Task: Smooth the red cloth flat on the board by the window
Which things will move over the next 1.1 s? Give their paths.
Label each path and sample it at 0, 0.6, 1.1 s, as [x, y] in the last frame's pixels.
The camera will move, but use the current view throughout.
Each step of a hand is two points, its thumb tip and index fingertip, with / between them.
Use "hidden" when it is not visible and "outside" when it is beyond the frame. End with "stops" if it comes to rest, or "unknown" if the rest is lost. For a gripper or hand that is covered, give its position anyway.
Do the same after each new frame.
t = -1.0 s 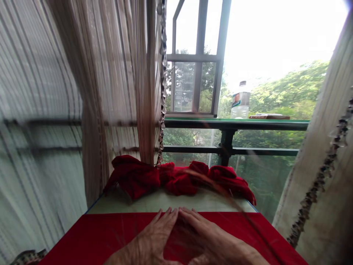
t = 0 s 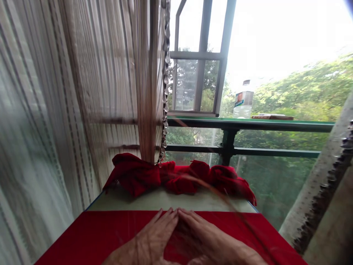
left hand: outside/[183, 216] outside/[184, 218] [178, 264]/[184, 222]

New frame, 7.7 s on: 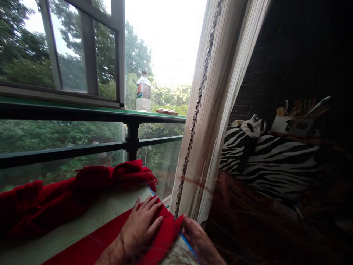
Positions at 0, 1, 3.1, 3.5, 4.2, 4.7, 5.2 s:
long red cloth strip: [112, 239] [103, 243] [95, 250] [95, 251] [95, 252] [95, 253] [86, 259]

